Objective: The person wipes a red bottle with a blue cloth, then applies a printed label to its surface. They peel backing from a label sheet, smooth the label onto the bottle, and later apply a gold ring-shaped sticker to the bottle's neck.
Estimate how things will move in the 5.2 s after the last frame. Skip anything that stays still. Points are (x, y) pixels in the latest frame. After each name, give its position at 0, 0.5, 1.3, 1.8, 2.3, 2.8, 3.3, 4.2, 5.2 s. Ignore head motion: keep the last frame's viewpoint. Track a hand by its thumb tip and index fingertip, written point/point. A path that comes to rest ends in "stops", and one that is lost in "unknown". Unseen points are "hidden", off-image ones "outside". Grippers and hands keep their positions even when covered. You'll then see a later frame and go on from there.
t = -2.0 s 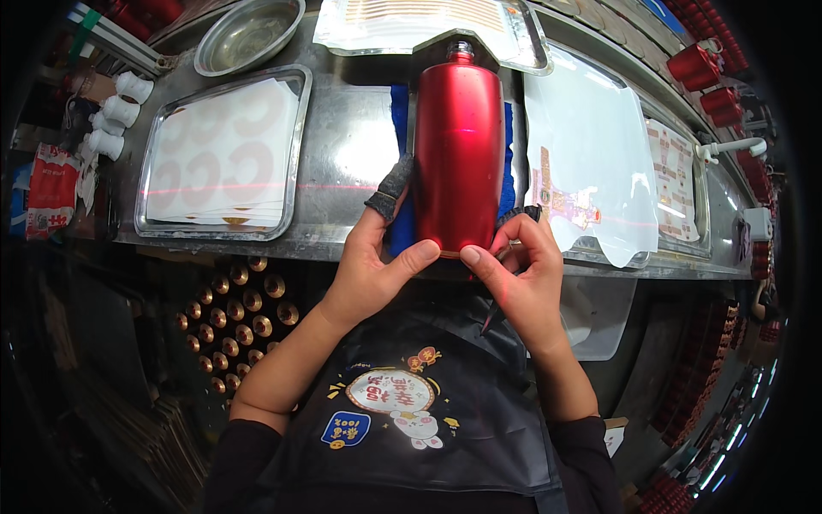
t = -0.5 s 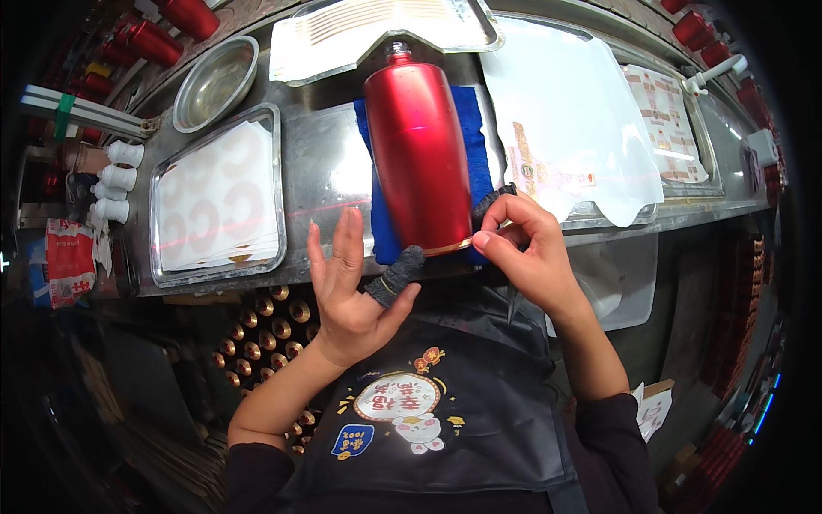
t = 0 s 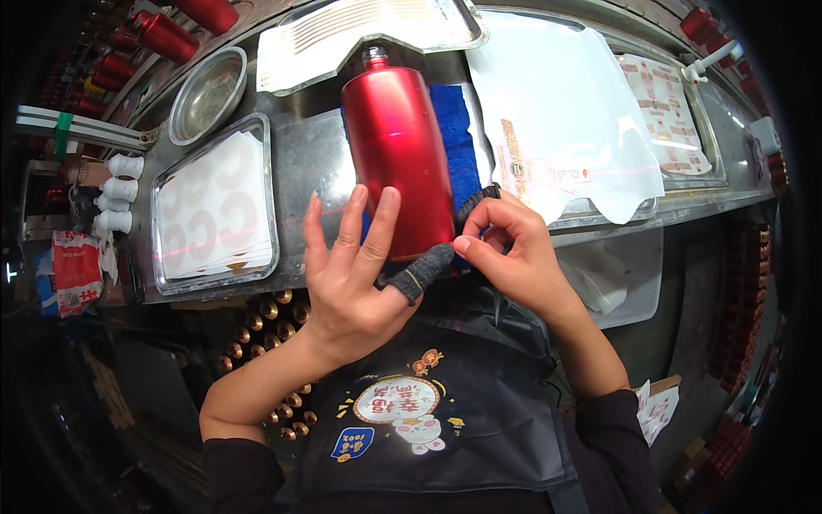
dark blue squeegee: hidden hidden (509, 302) (518, 307) (522, 303) (515, 300) (525, 309) (518, 305) (517, 299)
left hand: (406, 275)/(427, 251) (399, 278)/(376, 231) (404, 273)/(430, 256) (401, 276)/(376, 227) (389, 283)/(397, 257) (425, 263)/(443, 243) (392, 289)/(386, 260) (396, 284)/(381, 243) (430, 256)/(441, 230)
right hand: (461, 243)/(472, 242) (460, 259)/(470, 255) (471, 248)/(480, 244) (472, 257)/(481, 253) (479, 249)/(489, 245) (471, 247)/(477, 240) (483, 260)/(492, 255) (471, 262)/(478, 255) (470, 250)/(479, 247)

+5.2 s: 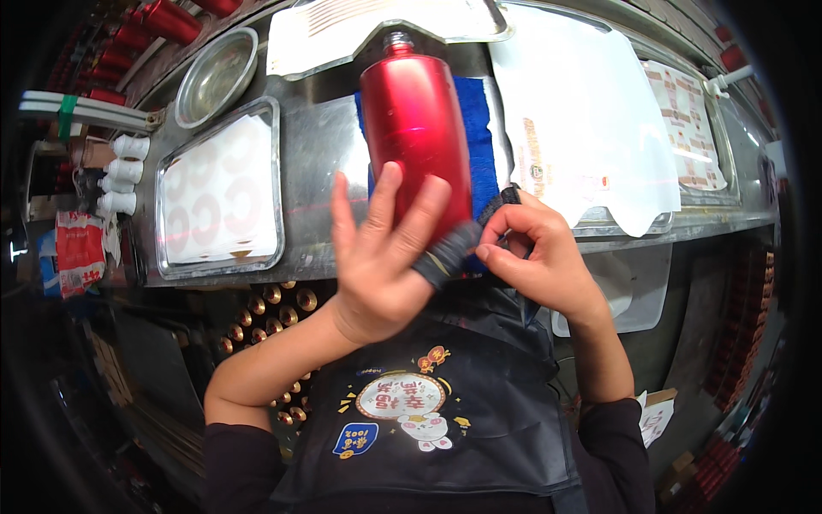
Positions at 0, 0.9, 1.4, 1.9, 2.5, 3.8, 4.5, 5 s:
thin gold decal strip: hidden (455, 258) (436, 260) (447, 259) (432, 262) (431, 263) (448, 260) (436, 262)
dark blue squeegee: (528, 308) (534, 313) (525, 319) (536, 318) (519, 322) (502, 336) (495, 330) (490, 325)
left hand: (441, 257)/(455, 231) (403, 279)/(421, 259) (422, 260)/(409, 211) (398, 280)/(408, 260) (433, 256)/(413, 201) (426, 260)/(399, 199) (412, 265)/(373, 195) (408, 265)/(370, 195)
right hand: (484, 254)/(493, 251) (491, 255)/(499, 253) (482, 264)/(490, 259) (497, 259)/(503, 256) (471, 262)/(480, 258) (482, 266)/(482, 246) (434, 268)/(473, 224) (462, 254)/(473, 226)

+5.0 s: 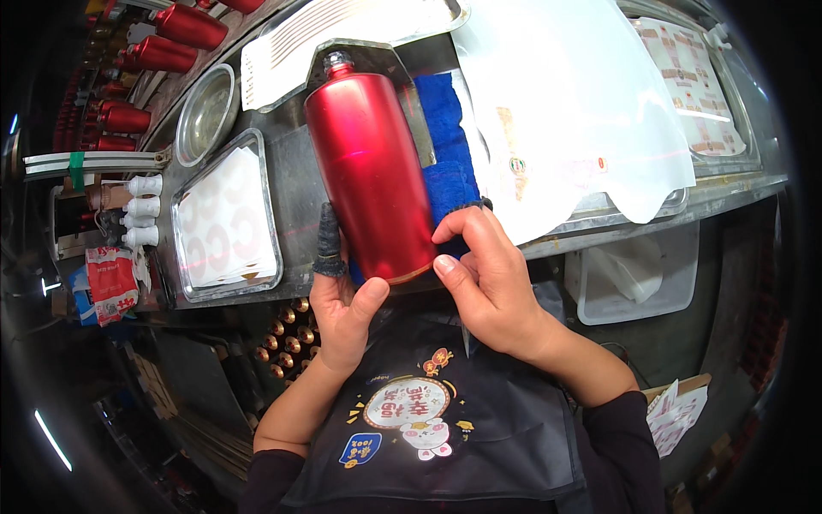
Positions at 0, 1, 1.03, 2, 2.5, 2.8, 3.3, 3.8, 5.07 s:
gold printed label decal: (537, 161) (537, 161) (537, 161) (537, 161) (537, 161) (537, 161) (537, 161) (537, 161) (544, 57)
dark blue squeegee: (466, 337) hidden hidden hidden hidden hidden hidden hidden (588, 58)
left hand: (384, 280)/(345, 215) (400, 270)/(358, 217) (397, 272)/(356, 217) (396, 308)/(364, 263) (387, 294)/(372, 258) (395, 263)/(400, 224) (407, 265)/(345, 202) (394, 261)/(348, 202) (427, 280)/(367, 215)
right hand: (434, 265)/(443, 236) (429, 262)/(441, 234) (428, 262)/(441, 234) (395, 272)/(441, 219) (404, 251)/(421, 222) (437, 257)/(439, 238) (442, 305)/(429, 288) (448, 301)/(441, 274) (546, 23)/(563, 15)

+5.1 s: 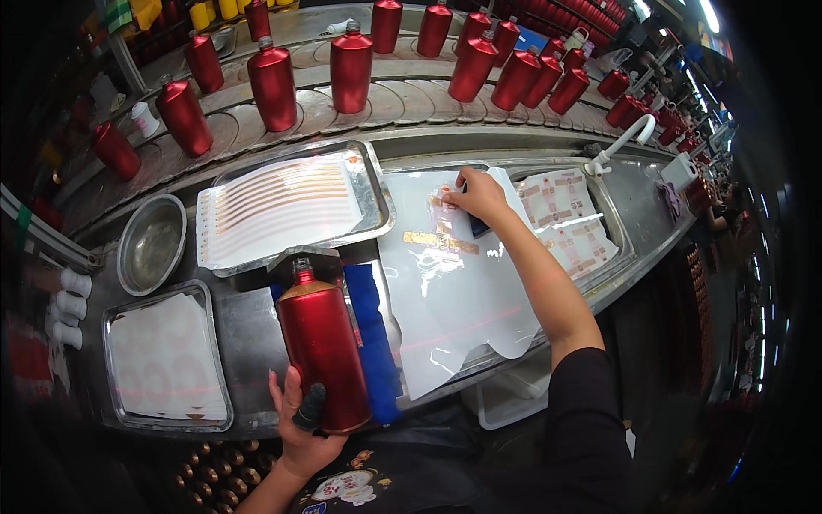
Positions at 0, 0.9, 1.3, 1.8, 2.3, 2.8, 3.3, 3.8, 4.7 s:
gold printed label decal: (442, 229) (431, 219) (374, 410) (314, 370) (312, 354) (310, 352) (305, 353) (307, 351) (298, 355)
dark blue squeegee: (478, 225) (487, 247) (511, 388) (389, 337) hidden hidden hidden hidden hidden
left hand: (358, 420)/(319, 379) (361, 424)/(314, 366) (309, 429)/(267, 369) (305, 399)/(283, 356) (322, 403)/(295, 349) (325, 403)/(296, 342) (344, 435)/(278, 344) (320, 404)/(267, 342) (331, 403)/(289, 338)
right hand: (448, 198)/(463, 188) (453, 190)/(455, 185) (441, 333)/(446, 327) (324, 295)/(321, 284) (356, 400)/(337, 331) (344, 393)/(329, 319) (343, 398)/(323, 323) (336, 397)/(319, 317) (331, 385)/(313, 297)

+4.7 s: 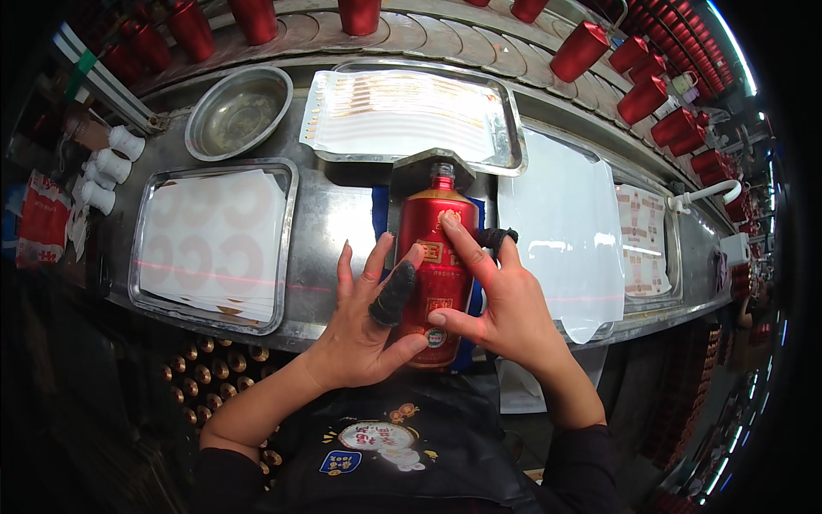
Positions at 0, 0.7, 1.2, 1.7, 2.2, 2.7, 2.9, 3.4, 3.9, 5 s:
right hand: (434, 321)/(451, 220) (439, 325)/(446, 234) (438, 325)/(449, 230) (449, 320)/(458, 230) (444, 335)/(451, 239) (445, 332)/(451, 238) (448, 336)/(454, 241) (446, 335)/(448, 245) (441, 343)/(452, 240) (449, 350)/(459, 250)

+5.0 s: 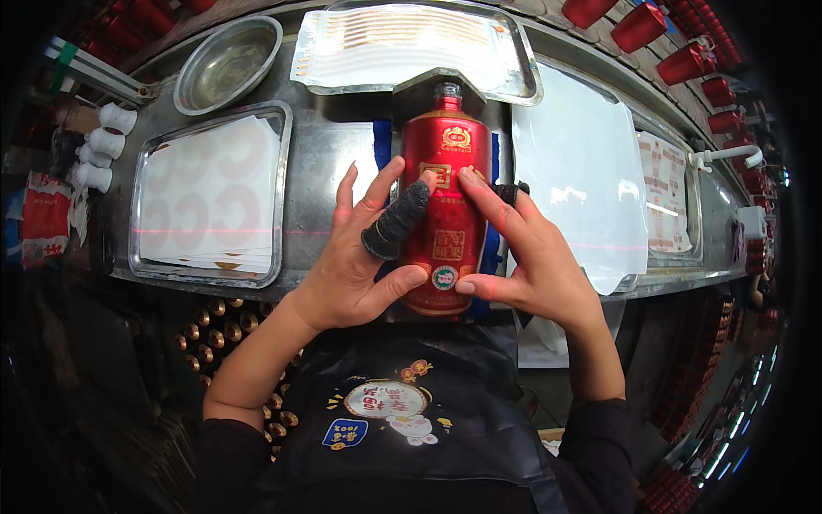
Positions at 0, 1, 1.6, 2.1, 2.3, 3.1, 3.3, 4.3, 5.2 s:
gold printed label decal: (451, 209) (452, 208) (459, 205) (454, 207) (455, 208) (450, 206) (450, 206) (417, 202) (460, 209)
dark blue squeegee: hidden (502, 132) (479, 230) (484, 174) (484, 163) (436, 332) (453, 328) (466, 286) (514, 253)
left hand: (426, 274)/(433, 192) (440, 307)/(390, 167) (448, 290)/(440, 197) (423, 245)/(414, 196) (409, 244)/(405, 194) (382, 294)/(369, 218) (404, 310)/(389, 219) (430, 308)/(388, 207) (439, 299)/(405, 204)
right hand: (463, 293)/(471, 181) (492, 149)/(493, 115) (480, 200)/(493, 166) (488, 148)/(497, 118) (501, 188)/(495, 171) (453, 336)/(444, 334) (465, 335)/(460, 333) (476, 276)/(497, 264) (501, 249)/(520, 238)

